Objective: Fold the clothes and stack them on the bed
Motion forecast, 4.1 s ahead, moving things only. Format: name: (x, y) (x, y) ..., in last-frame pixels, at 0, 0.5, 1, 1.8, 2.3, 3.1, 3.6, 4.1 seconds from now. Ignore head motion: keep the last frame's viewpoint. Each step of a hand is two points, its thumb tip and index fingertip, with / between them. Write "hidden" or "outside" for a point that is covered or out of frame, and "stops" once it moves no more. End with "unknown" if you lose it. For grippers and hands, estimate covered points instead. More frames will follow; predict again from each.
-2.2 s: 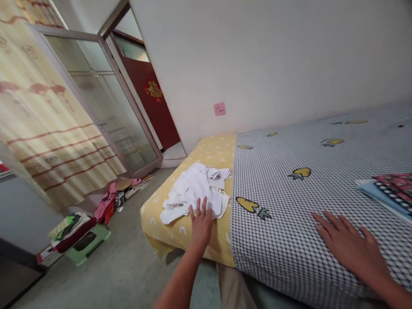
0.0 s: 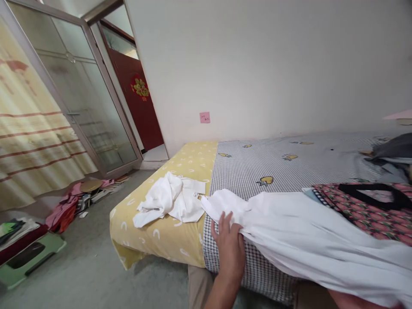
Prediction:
white long-sleeved collared shirt: (309, 236) (280, 228) (262, 223) (268, 219) (254, 221) (258, 214) (258, 218) (258, 229)

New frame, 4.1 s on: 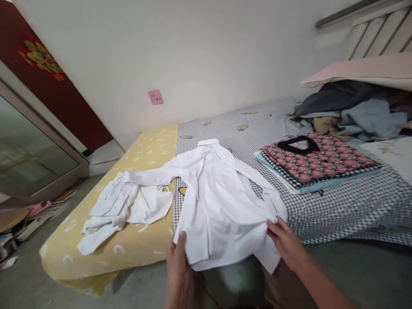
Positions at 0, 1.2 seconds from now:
left hand: (184, 232)/(184, 230) (173, 225)/(171, 229)
right hand: (265, 220)/(269, 221) (275, 222)/(271, 215)

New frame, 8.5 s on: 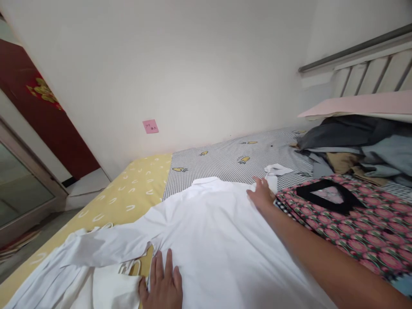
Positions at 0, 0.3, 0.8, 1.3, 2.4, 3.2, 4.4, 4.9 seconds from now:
white long-sleeved collared shirt: (219, 240) (218, 240) (224, 242) (218, 245) (244, 296) outside outside outside
left hand: (170, 270)/(167, 251) (171, 271)/(168, 252) (170, 274)/(168, 254) (172, 273)/(170, 254) outside outside unknown
right hand: (247, 187)/(245, 180) (220, 244)/(212, 230) (228, 193)/(227, 188) (238, 227)/(235, 215) (290, 285)/(279, 257) outside (273, 264)/(268, 242) outside

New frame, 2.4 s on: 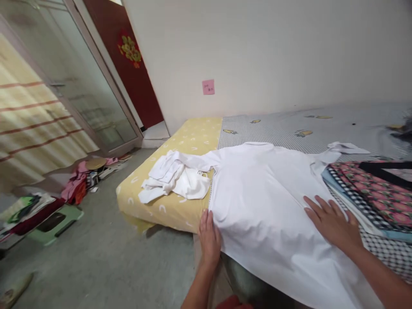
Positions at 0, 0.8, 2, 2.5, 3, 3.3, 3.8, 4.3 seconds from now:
white long-sleeved collared shirt: (270, 202) (262, 205) (275, 193) (275, 193) (275, 193) (264, 183) (272, 180) (274, 194)
left hand: (211, 225)/(209, 212) (201, 230)/(206, 243) unknown
right hand: (308, 207)/(305, 197) (282, 226)/(272, 212) (300, 194)/(301, 185) (245, 213)/(238, 200) (259, 201)/(253, 190) stops

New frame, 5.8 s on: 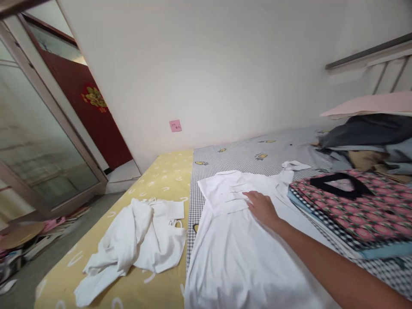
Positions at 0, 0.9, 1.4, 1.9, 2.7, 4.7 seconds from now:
white long-sleeved collared shirt: (248, 240) (260, 222) (273, 244) (278, 259) (277, 260) (283, 252)
right hand: (250, 202)/(241, 194) (267, 162)/(270, 156) (266, 239)/(264, 235) (256, 282)/(261, 280) outside outside

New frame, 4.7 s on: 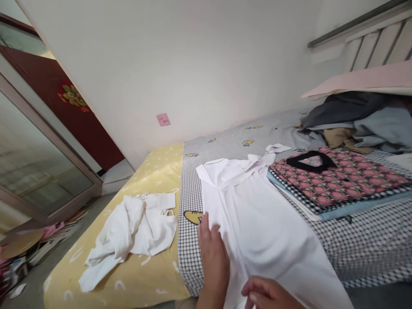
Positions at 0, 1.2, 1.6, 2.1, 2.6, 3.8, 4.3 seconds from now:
white long-sleeved collared shirt: (257, 225) (244, 201) (246, 201) (243, 196) (243, 194) (242, 201) hidden
left hand: (217, 236)/(221, 229) (227, 219)/(223, 203) (228, 219)/(223, 204) (230, 221)/(223, 205) unknown
right hand: (245, 295)/(243, 298) (224, 168)/(226, 169) (234, 173)/(232, 173) (200, 166)/(203, 165) (202, 167)/(203, 161) (242, 171)/(234, 172) unknown

